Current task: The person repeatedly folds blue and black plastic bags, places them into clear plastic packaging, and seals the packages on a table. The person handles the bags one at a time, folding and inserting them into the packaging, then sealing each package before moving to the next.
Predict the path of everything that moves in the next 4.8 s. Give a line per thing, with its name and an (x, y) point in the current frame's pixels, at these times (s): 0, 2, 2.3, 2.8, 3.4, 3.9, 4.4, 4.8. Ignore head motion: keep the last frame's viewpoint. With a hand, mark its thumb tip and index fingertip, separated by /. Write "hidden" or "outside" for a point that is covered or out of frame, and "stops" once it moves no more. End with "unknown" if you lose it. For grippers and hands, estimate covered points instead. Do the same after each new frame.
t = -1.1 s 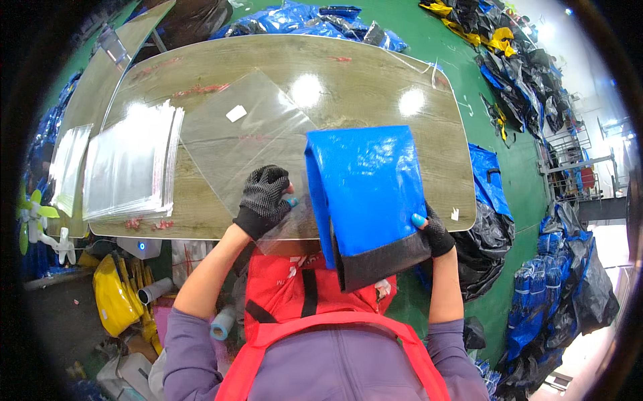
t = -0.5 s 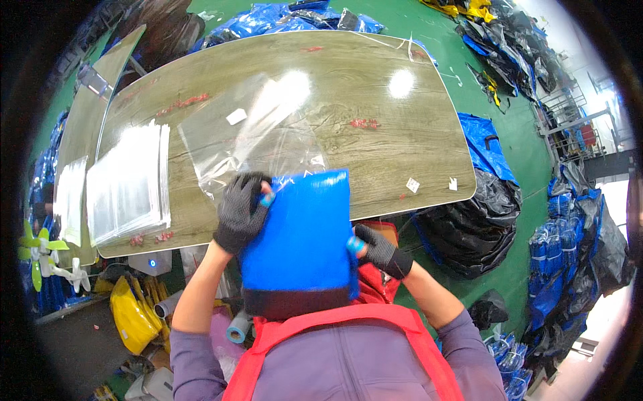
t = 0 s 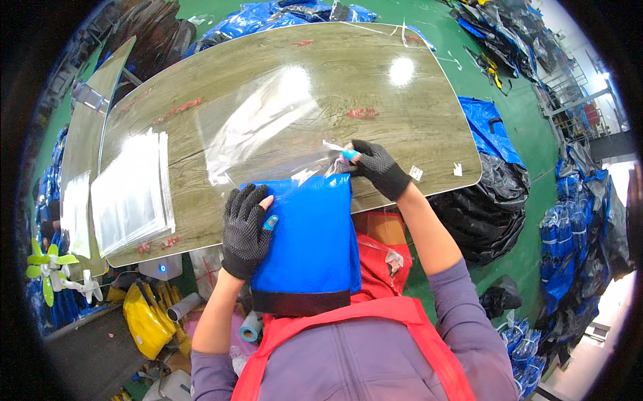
folded blue and black bag: (304, 241) (329, 248) (344, 254) (333, 253) (336, 253) (317, 254) (318, 254) (320, 249)
clear plastic packaging sleeve: (269, 140) (316, 176) (333, 197) (324, 202) (331, 206) (319, 223) (313, 234) (319, 241)
left hand: (273, 217)/(271, 198) (311, 299)/(297, 270) (309, 264)/(297, 236) (308, 302)/(301, 272) (298, 269)/(294, 242) (280, 261)/(279, 243) (283, 252)/(280, 236) (292, 283)/(282, 257)
right hand: (349, 153)/(343, 155) (375, 270)/(374, 244) (382, 266)/(382, 239) (376, 278)/(368, 237) (378, 247)/(364, 228) (364, 254)/(355, 227) (359, 248)/(345, 233) (364, 265)/(350, 243)

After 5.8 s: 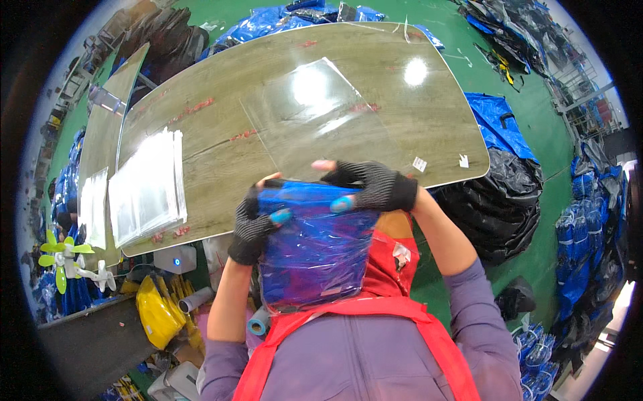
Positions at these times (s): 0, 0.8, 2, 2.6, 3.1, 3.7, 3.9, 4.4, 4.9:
folded blue and black bag: (313, 244) (292, 215) (331, 227) (326, 223) (324, 221) (322, 222) (321, 223) (329, 220) (289, 185)
clear plastic packaging sleeve: (313, 251) (290, 195) (325, 209) (324, 209) (322, 204) (320, 204) (319, 206) (329, 219) (291, 180)
thin white adhesive liner strip: hidden hidden hidden hidden (308, 127) (323, 127) (327, 128) (349, 135) (349, 135)
left hand: (290, 215)/(275, 175) (220, 110)/(243, 110) (266, 167)/(272, 166) (267, 156)/(276, 150) (248, 148)/(268, 144) (232, 150)/(246, 150) (222, 156)/(244, 151) (250, 203)/(248, 180) (224, 137)/(233, 122)
right hand: (338, 215)/(319, 176) (304, 94)/(297, 107) (353, 139)/(349, 140) (275, 144)/(274, 138) (366, 70)/(352, 54) (430, 37)/(423, 34) (372, 112)/(361, 113) (368, 200)/(356, 178) (477, 172)/(484, 162)

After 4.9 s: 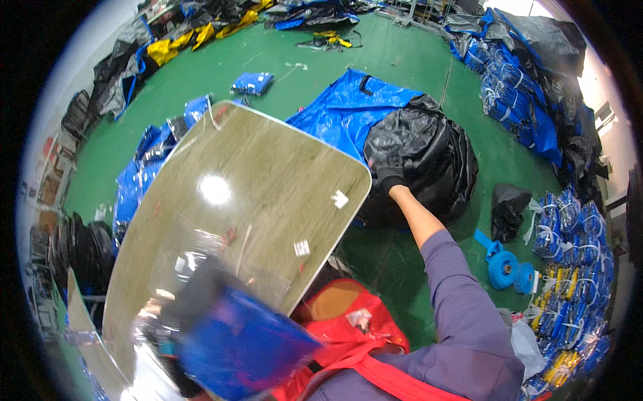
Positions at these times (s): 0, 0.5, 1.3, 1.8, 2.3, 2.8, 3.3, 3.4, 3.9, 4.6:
blue and black bag with handles: (387, 130) (303, 111) (249, 302) (238, 299) (244, 304) (235, 301) (230, 316) (232, 318) (245, 312) (252, 316)
left hand: (168, 344)/(164, 326) (156, 293)/(180, 274) (185, 342)/(187, 337) (191, 348)/(187, 343) (177, 366)/(158, 357) (358, 357)/(360, 329) (357, 354)/(358, 342) (303, 327)/(300, 314) (268, 281)/(261, 258) outside
right hand: (374, 168)/(373, 152) (352, 200)/(347, 187) (321, 170)/(328, 170) (305, 183)/(314, 184) (299, 161)/(322, 151) (189, 107)/(200, 93) (218, 170)/(225, 166) (263, 191)/(285, 189) (327, 184)/(334, 181) (259, 220)/(230, 196)

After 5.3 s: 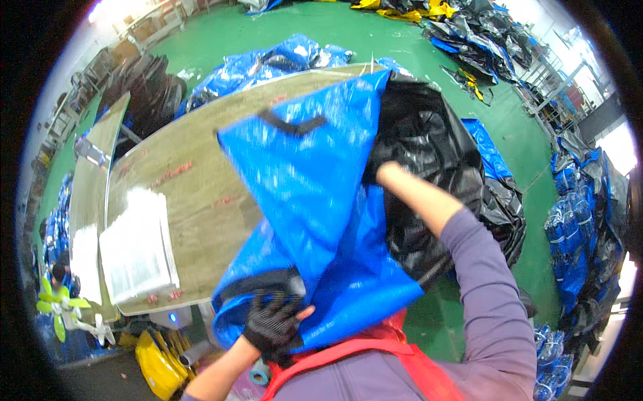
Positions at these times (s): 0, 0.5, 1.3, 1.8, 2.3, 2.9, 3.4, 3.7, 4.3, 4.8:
blue and black bag with handles: (347, 206) (320, 212) (295, 202) (295, 218) (310, 244) (322, 241) (324, 215) (303, 224) (315, 214) (329, 214)
left hand: (294, 315)/(294, 295) (192, 167)/(197, 168) (374, 275)/(389, 250) (303, 188)/(306, 161) (176, 184)/(182, 171) (336, 221)/(344, 194) (342, 241)/(354, 219) (193, 298)/(196, 275) (227, 250)/(214, 218) (352, 210)/(364, 185)
right hand: (343, 153)/(350, 134) (321, 214)/(308, 174) (336, 137)/(335, 120) (334, 136)/(319, 120) (364, 214)/(354, 205) (386, 233)/(371, 198) (380, 196)/(385, 196) (389, 194)/(393, 189) (383, 205)/(391, 198) (388, 215)/(400, 170)

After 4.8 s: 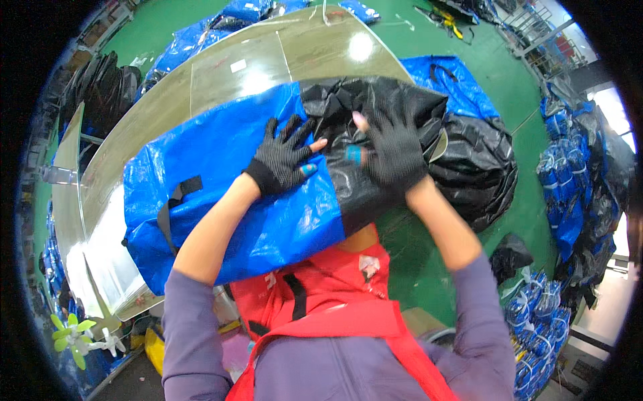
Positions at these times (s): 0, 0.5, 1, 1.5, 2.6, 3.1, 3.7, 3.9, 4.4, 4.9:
blue and black bag with handles: (281, 180) (285, 189) (273, 199) (292, 189) (309, 179) (260, 206) (257, 211) (258, 213) (290, 190) (316, 183)
left hand: (309, 170)/(320, 139) (300, 218)/(313, 199) (154, 277)/(153, 267) (198, 242)/(183, 215) (366, 191)/(355, 139) (253, 180)/(259, 146) (224, 216)/(192, 194) (181, 254)/(162, 243) (220, 239)/(226, 201) (346, 186)/(349, 141)
right hand: (349, 172)/(358, 119) (313, 141)/(335, 127) (331, 139)/(357, 128) (339, 137)/(360, 131) (441, 137)/(450, 131) (297, 224)/(269, 199) (266, 201)/(261, 157) (246, 203)/(238, 172) (268, 231)/(257, 215) (321, 275)/(309, 254)

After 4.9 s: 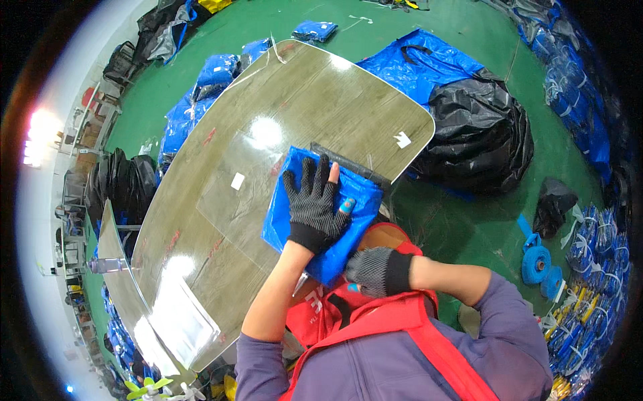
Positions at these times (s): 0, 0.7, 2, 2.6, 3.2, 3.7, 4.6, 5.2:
blue and black bag with handles: (323, 211) (328, 166) (347, 256) (321, 292) (316, 296) (310, 293) (331, 294) (338, 290)
clear plastic packaging sleeve: (246, 195) (246, 195) (266, 219) (256, 236) (248, 238) (241, 235) (289, 226) (289, 241)
left hand: (350, 203)/(336, 163) (260, 153)/(293, 146) (295, 234)/(292, 231) (281, 273)/(280, 272) (279, 276)/(272, 268) (277, 267)/(273, 261) (314, 322)/(303, 299) (309, 305)/(311, 294)
right hand: (355, 288)/(342, 273) (386, 178)/(386, 144) (382, 258)/(385, 231) (370, 249)/(376, 246) (302, 249)/(311, 241) (293, 247)/(296, 238) (353, 276)/(358, 260) (348, 271)/(343, 249)

